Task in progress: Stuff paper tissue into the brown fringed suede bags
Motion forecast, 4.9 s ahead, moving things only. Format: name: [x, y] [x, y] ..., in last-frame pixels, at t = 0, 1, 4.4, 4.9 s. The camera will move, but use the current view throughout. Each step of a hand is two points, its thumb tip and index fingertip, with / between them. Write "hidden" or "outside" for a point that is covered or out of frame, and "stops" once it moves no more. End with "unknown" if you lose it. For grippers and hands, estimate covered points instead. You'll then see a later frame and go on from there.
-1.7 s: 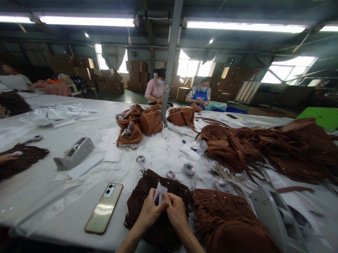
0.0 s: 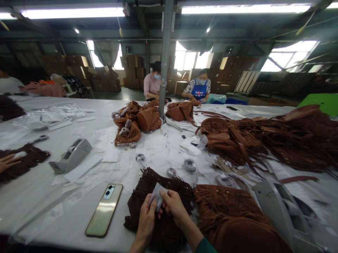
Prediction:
white tissue paper sheet: [158, 196] [160, 199] [162, 206] [160, 204]
left hand: [158, 197]/[159, 197] [160, 200]/[161, 194] [163, 208]/[163, 216] [162, 208]/[164, 210]

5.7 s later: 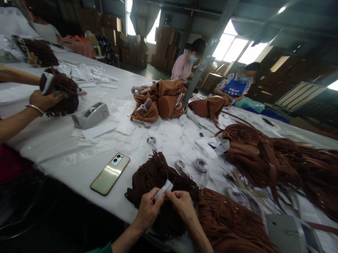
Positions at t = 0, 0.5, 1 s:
right hand: [166, 188]/[172, 204] [167, 192]/[164, 193] [169, 197]/[164, 195]

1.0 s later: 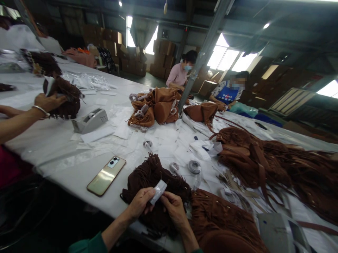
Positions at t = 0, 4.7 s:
left hand: [156, 188]/[157, 199] [193, 235]/[200, 231]
right hand: [161, 194]/[157, 194] [246, 235]/[239, 246]

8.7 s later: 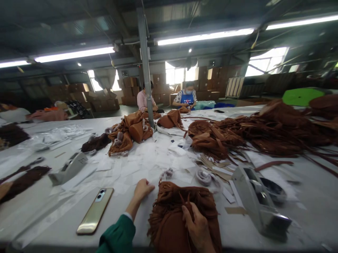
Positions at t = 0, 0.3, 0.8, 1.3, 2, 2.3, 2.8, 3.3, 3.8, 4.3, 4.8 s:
tan brown fringed suede bag: [184, 218] [185, 219] [186, 225] [182, 219] [179, 225] stops
white tissue paper sheet: hidden [143, 183] [178, 215] [179, 215] [181, 214] [180, 212] [182, 209] [183, 204] [184, 212] [180, 220] [176, 209]
left hand: [153, 188]/[149, 185] [151, 184]/[148, 180] [180, 215]/[183, 207] unknown
right hand: [184, 206]/[183, 207] [184, 207]/[184, 207] [188, 208]/[184, 200] [188, 195]/[185, 192] [192, 209]/[192, 209] [188, 210]/[188, 215] [190, 211]/[187, 210] [188, 210]/[185, 208] [190, 207]/[187, 208] [178, 205]/[183, 215] [179, 200]/[180, 206]

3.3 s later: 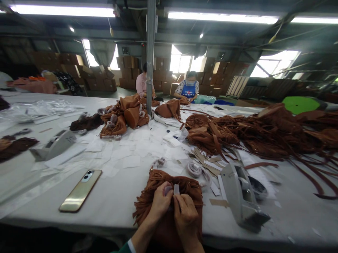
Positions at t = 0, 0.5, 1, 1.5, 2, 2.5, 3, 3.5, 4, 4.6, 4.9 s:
white tissue paper sheet: [172, 192] [172, 199] [167, 207] [164, 196] [169, 200] [168, 201] [166, 205] [167, 207] [166, 209] [169, 205] [169, 205]
left hand: [173, 191]/[173, 189] [172, 193]/[171, 191] [170, 199]/[168, 193] [169, 194]/[169, 191] [171, 205]/[174, 195] [168, 195]/[168, 200] [170, 203]/[169, 209] [171, 207]/[169, 211] stops
right hand: [176, 198]/[173, 196] [179, 196]/[175, 196] [168, 193]/[171, 202] [169, 188]/[169, 194] [170, 190]/[175, 200] [172, 189]/[173, 199] [202, 195]/[196, 202] [257, 202]/[253, 208] [268, 227]/[261, 228] [198, 220]/[196, 228] [170, 200]/[172, 212]

